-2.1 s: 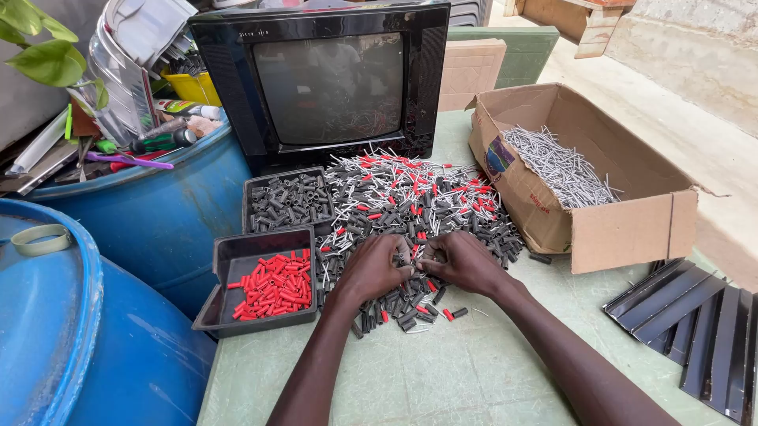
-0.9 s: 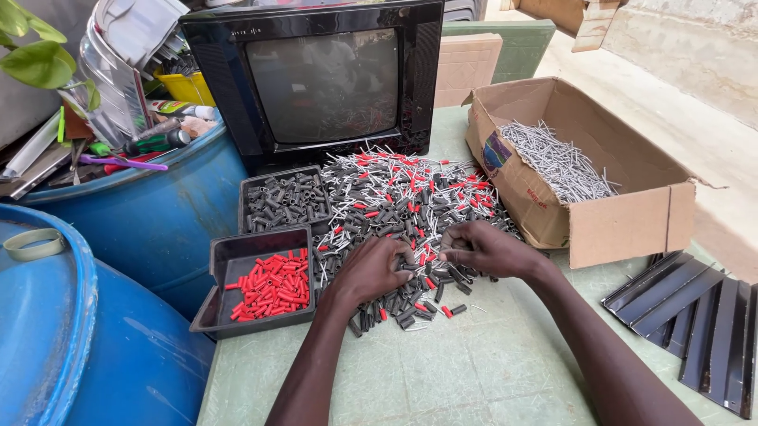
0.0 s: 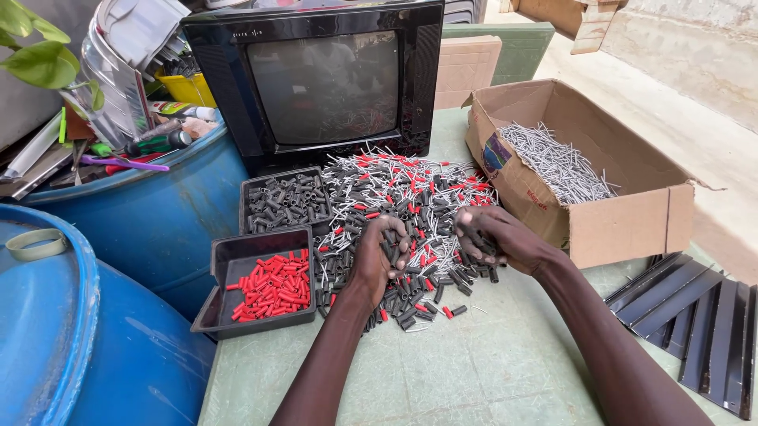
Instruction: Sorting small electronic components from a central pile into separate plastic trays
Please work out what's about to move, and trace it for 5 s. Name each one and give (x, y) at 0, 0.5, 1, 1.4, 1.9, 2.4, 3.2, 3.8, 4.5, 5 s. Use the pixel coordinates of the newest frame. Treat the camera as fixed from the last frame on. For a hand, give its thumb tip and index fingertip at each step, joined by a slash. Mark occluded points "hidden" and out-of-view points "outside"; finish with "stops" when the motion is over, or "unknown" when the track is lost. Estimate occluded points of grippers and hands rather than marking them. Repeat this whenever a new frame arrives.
handful of black plastic sleeves: (391, 246) (397, 250) (404, 253) (409, 256) (408, 250) (405, 250) (398, 251) hidden hidden hidden
handful of black plastic sleeves: (480, 240) (472, 257) (473, 257) (473, 244) (479, 272) (495, 243) (465, 251) (475, 268) (475, 257) (489, 240)
left hand: (391, 220)/(402, 231) (435, 273)/(433, 270) (446, 258)/(433, 260) (407, 236)/(407, 241) (428, 244)/(431, 254) (438, 289)/(432, 282) (406, 223)/(406, 234) (446, 302)/(438, 298) (443, 304)/(439, 294) (452, 290)/(445, 295)
right hand: (460, 215)/(460, 231) (463, 281)/(467, 259) (459, 272)/(469, 273) (447, 258)/(463, 269) (466, 292)/(487, 292) (479, 220)/(470, 235) (439, 251)/(443, 256) (463, 287)/(475, 283) (456, 270)/(461, 276) (471, 204)/(468, 225)

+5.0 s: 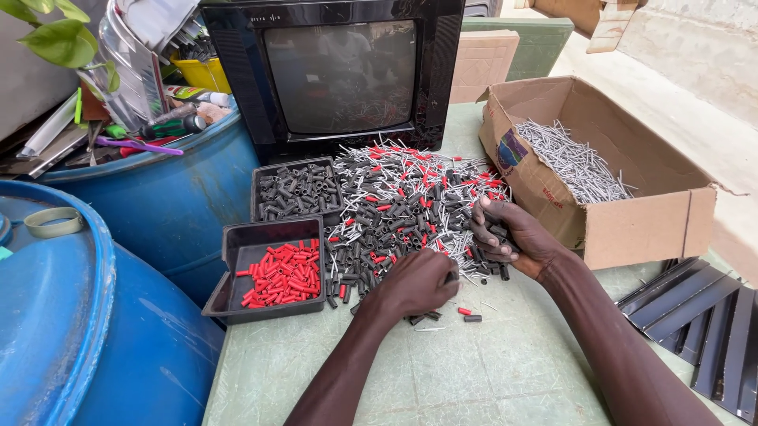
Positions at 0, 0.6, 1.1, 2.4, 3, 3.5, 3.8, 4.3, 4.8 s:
handful of black plastic sleeves: hidden (391, 234) (402, 227) (287, 183) hidden hidden hidden hidden hidden
handful of black plastic sleeves: (496, 234) (455, 258) (408, 234) (295, 186) hidden hidden hidden hidden hidden
left hand: (456, 283)/(449, 288) (378, 204)/(404, 207) (409, 214)/(420, 223) (246, 148)/(271, 151) (292, 185)/(298, 174) (307, 196)/(290, 177) (308, 189)/(294, 158) (443, 260)/(455, 245) (441, 275)/(448, 273)
right hand: (480, 197)/(476, 218) (440, 217)/(428, 253) (401, 203)/(381, 216) (284, 132)/(267, 151) (324, 116)/(304, 129) (448, 153)/(429, 162) (470, 233)/(470, 238) (476, 265)/(478, 255) (467, 276)/(469, 266)

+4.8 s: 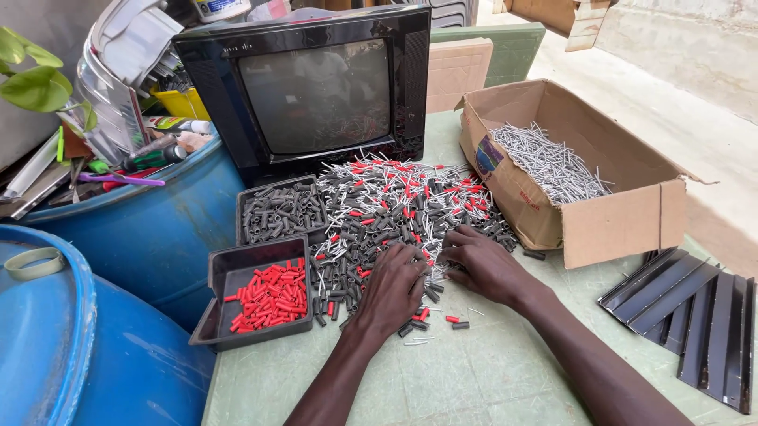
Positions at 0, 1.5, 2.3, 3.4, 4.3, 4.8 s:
handful of red plastic sleeves: hidden hidden (413, 244) (410, 248) (407, 255) (406, 259)
left hand: (420, 279)/(428, 276) (420, 274)/(417, 264) (412, 250)/(408, 245) (410, 253)/(411, 265) (388, 325)/(385, 327) (402, 255)/(396, 286)
right hand: (446, 278)/(448, 268) (427, 269)/(429, 264) (434, 256)/(432, 254) (431, 318)/(430, 309) (448, 316)/(464, 305) (436, 275)/(449, 288)

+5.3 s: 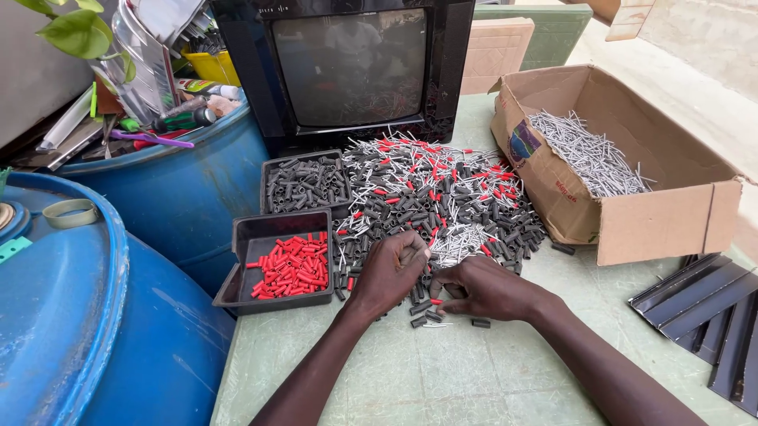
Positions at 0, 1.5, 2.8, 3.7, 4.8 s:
left hand: (426, 253)/(425, 264) (423, 283)/(426, 271) (417, 267)/(412, 268) (411, 275)/(417, 274) (414, 254)/(422, 263)
right hand: (445, 309)/(454, 297) (450, 266)/(442, 255) (457, 262)/(463, 262) (461, 275)/(470, 273) (468, 277)/(455, 261)

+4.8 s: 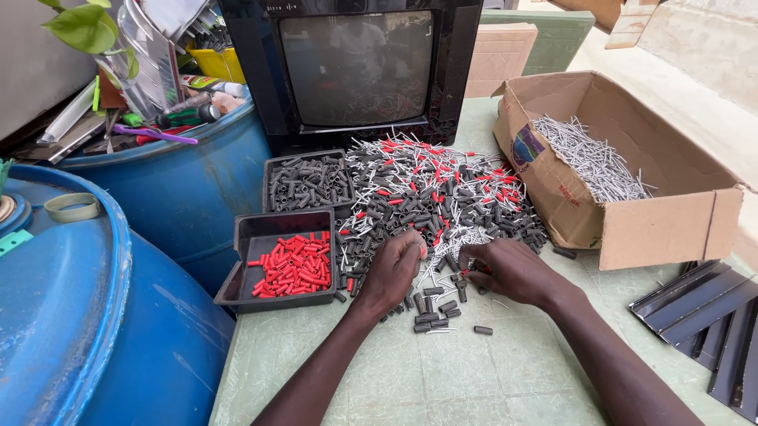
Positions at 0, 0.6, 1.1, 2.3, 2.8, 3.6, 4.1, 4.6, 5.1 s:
handful of red plastic sleeves: hidden (475, 238) hidden hidden hidden (495, 240) hidden hidden hidden
left hand: (418, 251)/(426, 261) (405, 232)/(411, 254) (418, 245)/(432, 249) (404, 273)/(395, 271) (412, 283)/(401, 278) (414, 267)/(419, 260) (404, 258)/(405, 249) (405, 265)/(412, 261) (410, 263)/(408, 267)
right hand: (470, 275)/(458, 259) (458, 212)/(464, 234) (463, 275)/(465, 277) (490, 241)/(494, 247) (488, 257)/(490, 254) (476, 204)/(473, 228) (432, 254)/(427, 260) (431, 266)/(424, 261) (424, 272)/(427, 266)

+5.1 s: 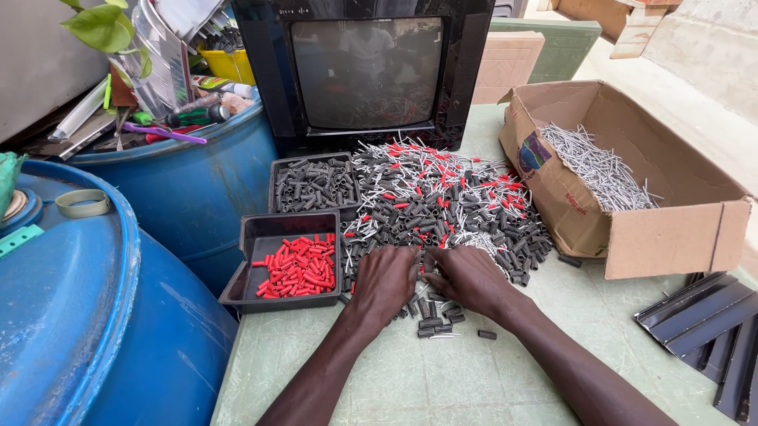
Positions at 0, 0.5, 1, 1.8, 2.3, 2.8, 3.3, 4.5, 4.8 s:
handful of red plastic sleeves: hidden hidden hidden hidden (405, 232) (367, 228) (301, 247) hidden hidden
handful of red plastic sleeves: hidden (461, 252) hidden hidden hidden (399, 233) (312, 246) hidden hidden
left hand: (414, 267)/(413, 271) (418, 272)/(419, 272) (428, 270)/(421, 271) (399, 235)/(400, 249) (401, 230)/(407, 243) (351, 195)/(371, 217) (272, 199)/(301, 203) (438, 285)/(448, 275) (437, 290)/(436, 293)
right hand: (428, 276)/(432, 271) (441, 263)/(439, 266) (436, 243)/(452, 262) (417, 285)/(421, 281) (414, 283)/(416, 277) (384, 197)/(376, 217) (320, 181)/(298, 208) (455, 288)/(458, 287) (456, 340)/(445, 305)

